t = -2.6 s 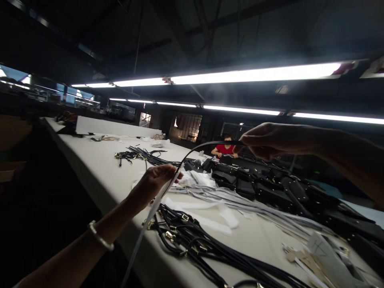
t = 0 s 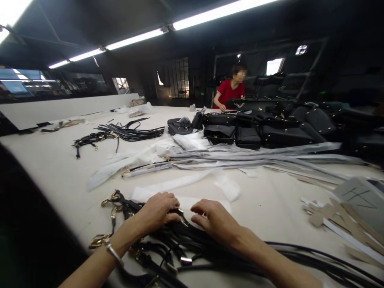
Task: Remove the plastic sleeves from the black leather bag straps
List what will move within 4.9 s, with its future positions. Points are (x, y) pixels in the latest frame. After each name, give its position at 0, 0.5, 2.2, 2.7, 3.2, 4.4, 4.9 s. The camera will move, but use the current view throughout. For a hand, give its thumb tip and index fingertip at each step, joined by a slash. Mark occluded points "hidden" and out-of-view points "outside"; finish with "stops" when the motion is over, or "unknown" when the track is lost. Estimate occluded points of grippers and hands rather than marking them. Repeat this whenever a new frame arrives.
black leather strap with gold clasps: hidden (173, 201) (282, 260) (293, 258) (293, 258) (303, 269) (270, 257)
translucent plastic sleeve: hidden hidden (179, 182) (179, 182) (179, 182) (180, 185) (167, 223)
left hand: (176, 217)/(179, 210) (160, 221)/(161, 219) outside (227, 209)/(225, 226) (216, 194)/(210, 196) (181, 196)/(181, 197) unknown
right hand: (194, 218)/(189, 212) (190, 199)/(186, 199) (263, 222)/(251, 226) (280, 225)/(265, 219) (276, 224)/(264, 220) (286, 238)/(273, 239) (264, 241)/(252, 245)

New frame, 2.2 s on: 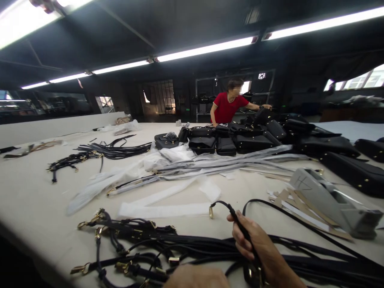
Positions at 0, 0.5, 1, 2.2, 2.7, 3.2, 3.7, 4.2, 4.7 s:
black leather strap with gold clasps: (249, 240) (255, 234) (255, 234) (258, 238) (239, 237) (216, 268) outside outside outside
translucent plastic sleeve: (165, 192) (165, 192) (165, 192) (167, 195) (156, 232) outside outside outside outside
left hand: (213, 287)/(212, 276) (207, 207)/(206, 222) (201, 199)/(196, 202) (167, 200)/(168, 202) unknown
right hand: (233, 211)/(228, 219) (244, 211)/(236, 210) (242, 210)/(236, 211) (246, 217)/(240, 223) (233, 225)/(227, 232) (207, 267)/(204, 259) outside unknown

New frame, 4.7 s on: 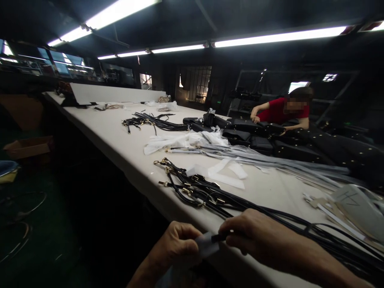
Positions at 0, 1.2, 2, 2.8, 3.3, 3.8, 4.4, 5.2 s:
black leather strap with gold clasps: (222, 236) (222, 232) (226, 229) (229, 232) (217, 201) (185, 158) (176, 128) (231, 174)
translucent plastic sleeve: (201, 246) (201, 237) (209, 235) (160, 227) (129, 221) (147, 209) (175, 190) (231, 174)
left hand: (202, 250)/(205, 245) (206, 239)/(207, 238) (218, 240)/(218, 236) (232, 228)/(229, 240) (137, 216)/(132, 222) unknown
right hand: (229, 240)/(219, 240) (243, 240)/(243, 250) (246, 236)/(252, 246) (244, 247)/(247, 249) (302, 185)/(315, 196) (256, 93)/(260, 104) unknown

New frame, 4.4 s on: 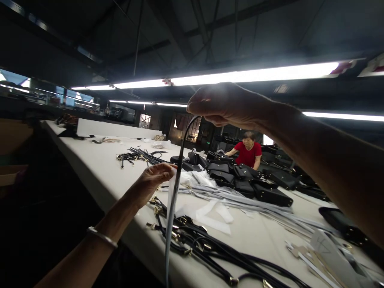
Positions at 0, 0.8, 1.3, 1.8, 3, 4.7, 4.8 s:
black leather strap with gold clasps: (179, 172) (214, 220) (236, 274) (251, 185) stops
translucent plastic sleeve: (170, 224) (214, 220) (236, 274) (251, 185) stops
black leather strap with gold clasps: hidden hidden hidden hidden (234, 245) (240, 223) (243, 226)
translucent plastic sleeve: hidden hidden hidden hidden (207, 181) hidden (128, 259)
translucent plastic sleeve: (213, 223) (213, 223) (213, 223) (213, 223) (191, 199) (161, 225) (160, 226)
right hand: (190, 112)/(206, 117) (264, 158)/(265, 167) (292, 219)/(292, 225) (280, 197)/(279, 201) (229, 241)/(229, 248) (230, 207)/(228, 212) (233, 211)/(233, 217)

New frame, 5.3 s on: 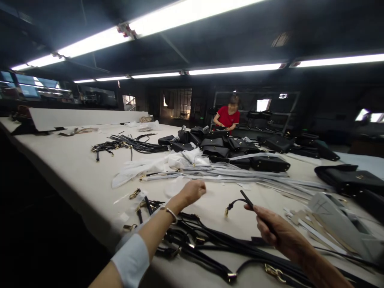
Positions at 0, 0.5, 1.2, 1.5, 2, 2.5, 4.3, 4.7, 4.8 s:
black leather strap with gold clasps: (264, 222) (284, 233) (216, 237) (205, 252) (194, 273) (201, 280) (215, 278) outside outside
translucent plastic sleeve: (177, 190) (181, 213) (162, 270) (166, 286) outside outside outside outside outside
translucent plastic sleeve: (177, 222) (211, 218) (211, 211) stops
left hand: (205, 193)/(204, 191) (209, 197)/(203, 200) (160, 263)/(161, 283) (158, 278)/outside (157, 287)/outside outside unknown
right hand: (252, 207)/(247, 213) (266, 208)/(259, 216) (218, 234)/(213, 244) (210, 251)/(207, 262) (199, 276)/outside (218, 276)/outside (224, 266)/(237, 287) outside outside

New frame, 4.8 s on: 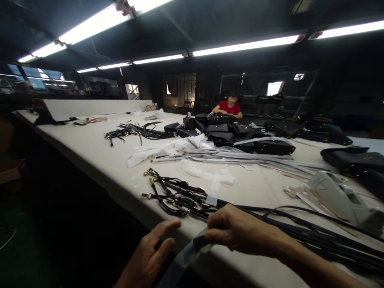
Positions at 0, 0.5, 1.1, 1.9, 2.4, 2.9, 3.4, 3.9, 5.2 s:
black leather strap with gold clasps: (198, 242) (229, 240) (234, 237) (243, 249) (241, 241) (235, 243) (226, 245) (243, 211) (180, 161)
translucent plastic sleeve: (185, 258) (215, 250) (225, 240) (218, 270) (217, 266) (210, 280) (201, 278) (204, 257) (0, 257)
left hand: (173, 243)/(177, 235) (212, 247)/(213, 252) (225, 247)/(230, 240) (245, 262)/(234, 243) (235, 259)/(230, 245) (240, 234)/(230, 246) (234, 212)/(227, 224) (217, 222)/(214, 230) (51, 183)/(55, 187)
right hand: (207, 239)/(214, 246) (247, 235)/(251, 242) (244, 238)/(249, 242) (252, 252)/(253, 258) (240, 250)/(237, 247) (242, 253)/(245, 255) (245, 232)/(255, 237) (264, 201)/(273, 207) (321, 44)/(336, 66)

